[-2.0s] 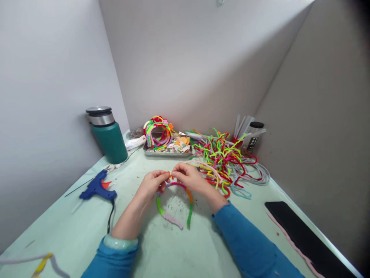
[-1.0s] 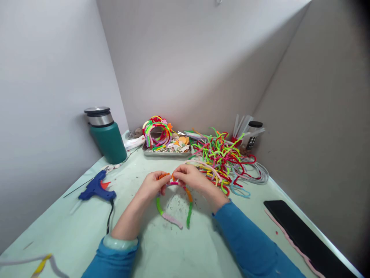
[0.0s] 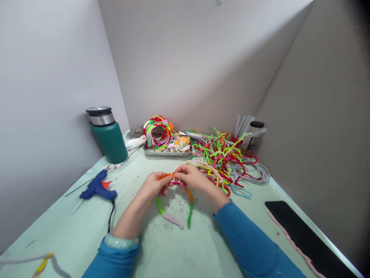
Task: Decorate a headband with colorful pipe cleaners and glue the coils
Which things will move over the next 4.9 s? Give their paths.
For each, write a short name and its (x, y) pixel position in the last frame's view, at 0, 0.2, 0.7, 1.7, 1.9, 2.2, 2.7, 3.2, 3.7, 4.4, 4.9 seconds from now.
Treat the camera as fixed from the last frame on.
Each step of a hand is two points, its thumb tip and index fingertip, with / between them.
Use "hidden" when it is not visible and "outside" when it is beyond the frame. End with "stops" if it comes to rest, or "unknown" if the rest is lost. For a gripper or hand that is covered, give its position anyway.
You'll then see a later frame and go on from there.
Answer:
left hand: (175, 176)/(173, 182) (175, 177)/(172, 183) (175, 177)/(171, 183) (171, 172)/(171, 176) (173, 173)/(172, 174) (173, 174)/(171, 175) (170, 171)/(169, 176) (173, 176)/(170, 182) (173, 173)/(170, 179) (172, 176)/(169, 172) (172, 173)/(167, 172)
right hand: (176, 176)/(174, 178) (176, 177)/(174, 179) (176, 177)/(175, 177) (172, 174)/(175, 179) (171, 175)/(175, 180) (172, 177)/(175, 182) (172, 176)/(170, 176) (175, 179)/(174, 181) (174, 177)/(173, 176) (180, 164)/(177, 168) (175, 173)/(177, 173)

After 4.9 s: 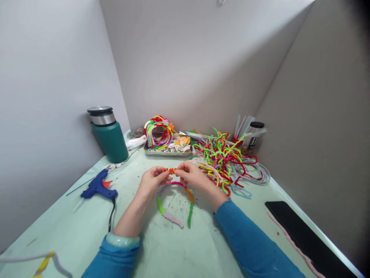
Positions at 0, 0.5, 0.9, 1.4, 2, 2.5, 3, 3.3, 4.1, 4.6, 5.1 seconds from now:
orange pipe cleaner coil: (171, 171) (172, 171) (175, 177) (181, 178) (177, 180) (181, 177) (175, 172) (172, 171) (172, 177) (172, 178) (175, 175)
left hand: (172, 172)/(167, 171) (173, 174)/(169, 172) (173, 173)/(170, 175) (175, 174)/(173, 173) (174, 178)/(173, 180) (173, 173)/(171, 174) (173, 173)/(171, 173) (172, 171)/(169, 174) (172, 173)/(171, 176) (172, 174)/(170, 177) (175, 178)/(175, 175)
right hand: (175, 172)/(177, 173) (174, 172)/(174, 173) (172, 174)/(173, 176) (174, 172)/(177, 173) (175, 176)/(177, 178) (175, 168)/(177, 174) (174, 176)/(172, 178) (172, 175)/(172, 174) (172, 178)/(174, 180) (173, 180)/(174, 182) (176, 178)/(176, 180)

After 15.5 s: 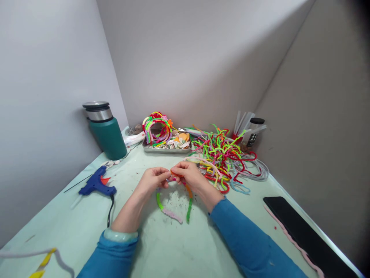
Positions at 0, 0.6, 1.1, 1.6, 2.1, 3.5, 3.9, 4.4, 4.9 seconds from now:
orange pipe cleaner coil: (173, 174) (171, 171) (175, 173) (171, 171) (169, 170) (167, 170) stops

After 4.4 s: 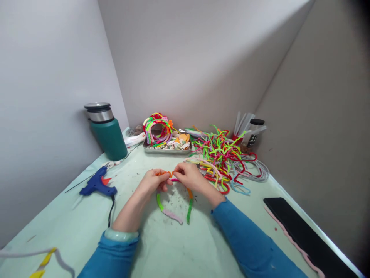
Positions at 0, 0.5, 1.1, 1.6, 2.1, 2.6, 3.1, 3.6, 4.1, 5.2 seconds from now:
orange pipe cleaner coil: (166, 174) (165, 172) (165, 172) (166, 174) (167, 173) (170, 173) (173, 171) (172, 164) (170, 162) (164, 160)
multicolored wrapped headband: (175, 180) (175, 180) (175, 180) (175, 180) (175, 180) (175, 180) (174, 181) (174, 167) (172, 165) (165, 164)
left hand: (173, 174)/(170, 178) (173, 173)/(172, 174) (173, 174)/(172, 175) (174, 173)/(172, 176) (172, 171)/(171, 174) (170, 171)/(168, 176) (167, 182)/(165, 182) (170, 167)/(168, 163) (169, 165)/(168, 157) (153, 168)/(155, 163)
right hand: (175, 174)/(174, 176) (174, 172)/(175, 176) (176, 173)/(172, 174) (175, 174)/(172, 175) (175, 173)/(173, 174) (175, 173)/(174, 173) (180, 171)/(178, 171) (180, 161)/(180, 162) (181, 157)/(178, 160) (176, 156)/(175, 162)

